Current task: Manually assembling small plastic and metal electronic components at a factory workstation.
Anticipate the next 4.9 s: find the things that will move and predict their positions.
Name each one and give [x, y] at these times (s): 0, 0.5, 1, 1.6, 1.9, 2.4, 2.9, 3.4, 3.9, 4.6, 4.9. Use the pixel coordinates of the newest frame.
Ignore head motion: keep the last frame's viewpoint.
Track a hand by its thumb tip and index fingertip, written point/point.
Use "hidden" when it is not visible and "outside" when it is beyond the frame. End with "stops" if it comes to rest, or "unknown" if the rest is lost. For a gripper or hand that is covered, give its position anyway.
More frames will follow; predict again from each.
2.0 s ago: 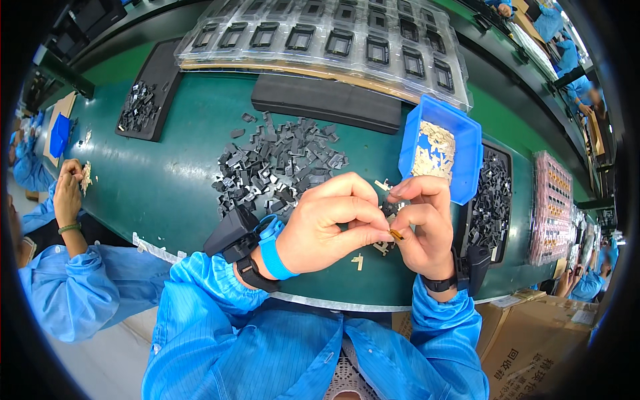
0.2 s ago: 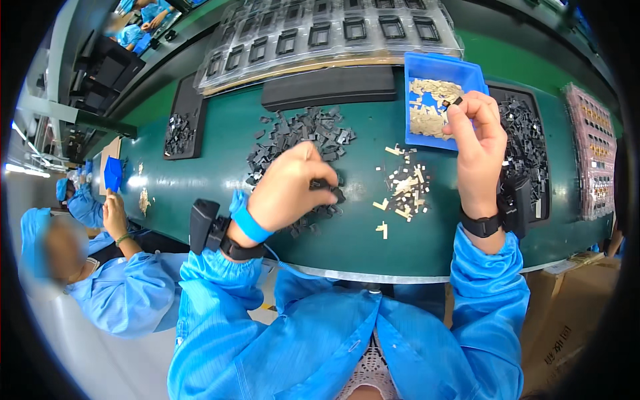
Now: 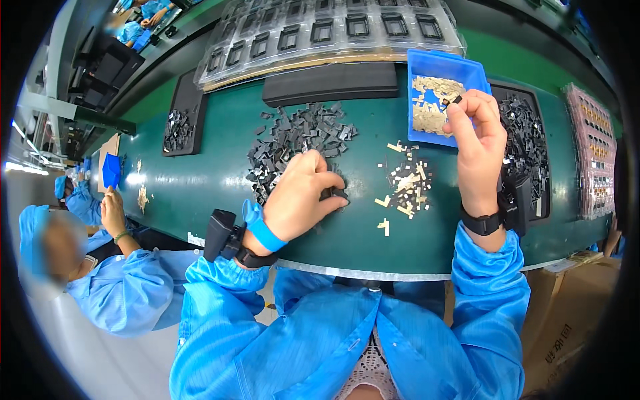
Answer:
small black and amber adhesive flex strip: [453, 100] [423, 116] [392, 141] [402, 123] [400, 146] [397, 159] [394, 160] [389, 161] [389, 159] [387, 158] [392, 151]
small black plastic housing: [341, 195] [378, 160] [384, 167] [384, 156] [380, 154] [386, 161] stops
left hand: [339, 208]/[340, 190] [373, 161]/[373, 154] [374, 169]/[373, 143] [375, 163]/[382, 152] [370, 156]/[376, 146] [371, 164]/[380, 156] stops
right hand: [452, 111]/[454, 117] [417, 137]/[425, 123] [383, 183]/[388, 142] [394, 162]/[402, 134] [400, 161]/[405, 160] [399, 166]/[406, 166] [398, 166]/[406, 165] [396, 167]/[404, 165] [393, 167]/[404, 166] [395, 163]/[404, 161] [401, 159]/[410, 155]

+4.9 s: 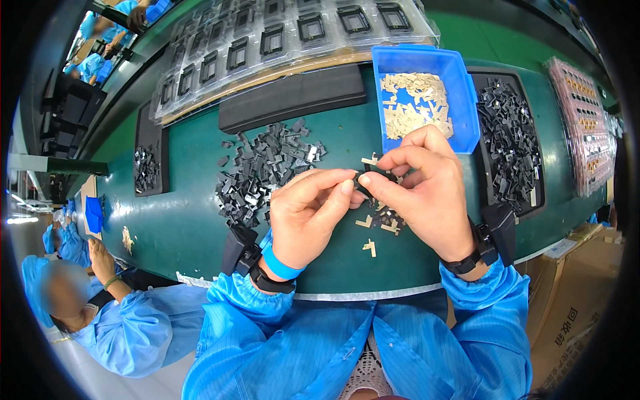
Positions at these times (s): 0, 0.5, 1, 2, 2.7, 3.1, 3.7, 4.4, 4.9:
small black and amber adhesive flex strip: [366, 169] [367, 173] [360, 184] [357, 165] [365, 186] [361, 193] [381, 164] hidden hidden
small black plastic housing: [359, 181] [358, 180] [357, 186] [355, 177] [360, 186] [360, 195] [381, 164] hidden hidden
left hand: [350, 190]/[354, 178] [348, 189]/[355, 174] [348, 190]/[361, 178] [346, 191]/[359, 172] [351, 199]/[356, 172] [357, 208]/[342, 166] [343, 200]/[326, 161] [354, 188]/[344, 152] [360, 190]/[352, 157]
right hand: [377, 177]/[387, 170] [369, 188]/[371, 182] [365, 186]/[372, 201] [363, 184]/[368, 185] [374, 180]/[371, 192] [371, 193]/[373, 192] [390, 174]/[396, 173] [397, 251]/[397, 237] [381, 253]/[381, 239]

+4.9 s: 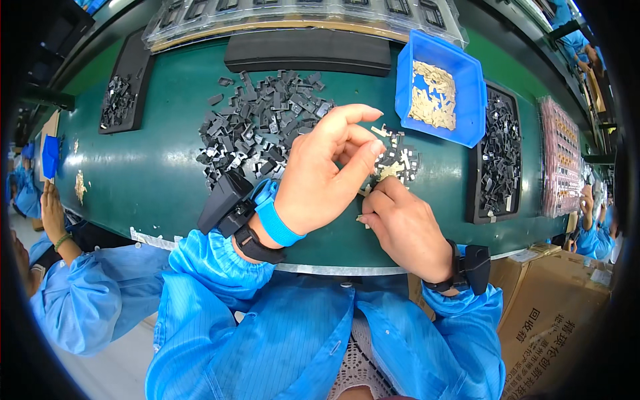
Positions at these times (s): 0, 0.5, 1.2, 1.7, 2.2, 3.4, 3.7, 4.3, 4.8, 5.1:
small black and amber adhesive flex strip: [362, 220] [373, 190] [380, 151] [376, 150] [382, 155] [389, 170] [395, 172] [405, 191] [403, 185] [417, 150]
left hand: [375, 153]/[373, 118] [370, 165]/[375, 158] [366, 157]/[370, 155] [363, 163]/[362, 158] [368, 163]/[369, 159] [378, 163]/[379, 182] [379, 166]/[378, 176] [390, 196]/[394, 183] [387, 194]/[390, 183] [374, 176]/[371, 170]
right hand: [371, 225]/[374, 211] [385, 195]/[390, 186] [388, 163]/[392, 166] [384, 166]/[388, 158] [386, 163]/[394, 156] [388, 171]/[395, 156] [388, 172]/[396, 162] [387, 185]/[400, 180] [387, 183]/[401, 180] [414, 147]/[423, 148]

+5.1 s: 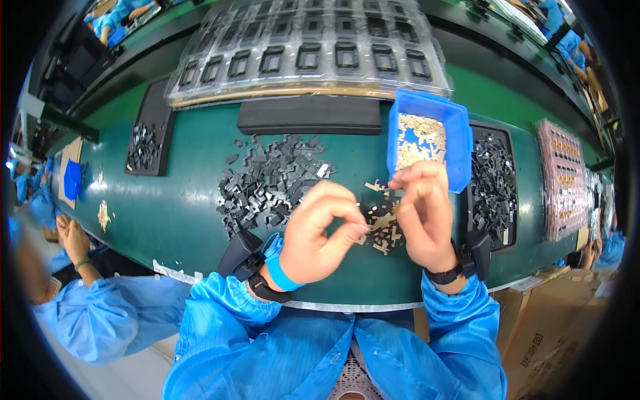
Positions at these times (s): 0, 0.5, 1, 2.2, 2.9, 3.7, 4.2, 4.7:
small black and amber adhesive flex strip: [397, 207] [451, 154] [449, 150] [379, 179] [383, 192] [375, 204] [373, 202] [370, 202]
left hand: [362, 231]/[358, 226] [403, 156]/[402, 149] [321, 230]/[325, 217] [357, 210]/[352, 186] [352, 206]/[357, 198] [353, 210]/[354, 204] stops
right hand: [397, 204]/[405, 204] [446, 165]/[444, 170] [443, 161]/[443, 166] [367, 222]/[375, 183] [380, 208]/[388, 201] [376, 213]/[384, 212] stops

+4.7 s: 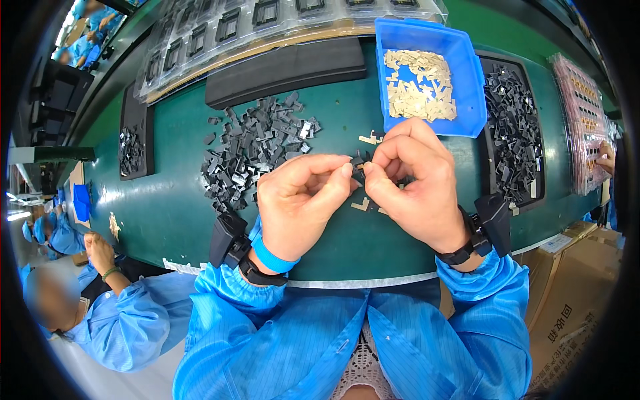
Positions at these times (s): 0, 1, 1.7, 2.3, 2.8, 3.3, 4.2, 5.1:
left hand: [345, 174]/[346, 166] [344, 170]/[348, 162] [333, 164]/[339, 153] [347, 173]/[357, 164] [339, 172]/[352, 164] [345, 175]/[359, 162] [340, 170]/[353, 160] [356, 187]/[335, 147]
right hand: [374, 173]/[383, 171] [374, 165]/[382, 166] [385, 160]/[379, 152] [371, 175]/[371, 184] [376, 173]/[364, 181] [377, 163]/[369, 176] [376, 165]/[373, 175] [376, 169]/[376, 175]

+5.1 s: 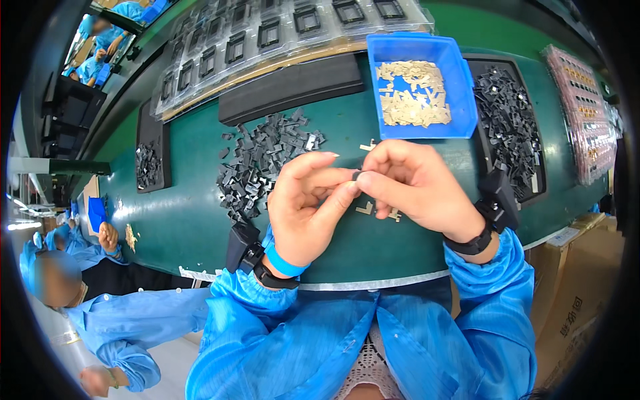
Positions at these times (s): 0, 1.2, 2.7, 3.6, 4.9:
small black and amber adhesive flex strip: [365, 209] [362, 211] [363, 179] [360, 173] [385, 204]
right hand: [368, 173]/[370, 179] [375, 212]/[374, 200] [373, 178]/[379, 176] [422, 131]/[424, 131] [379, 200]/[379, 192]

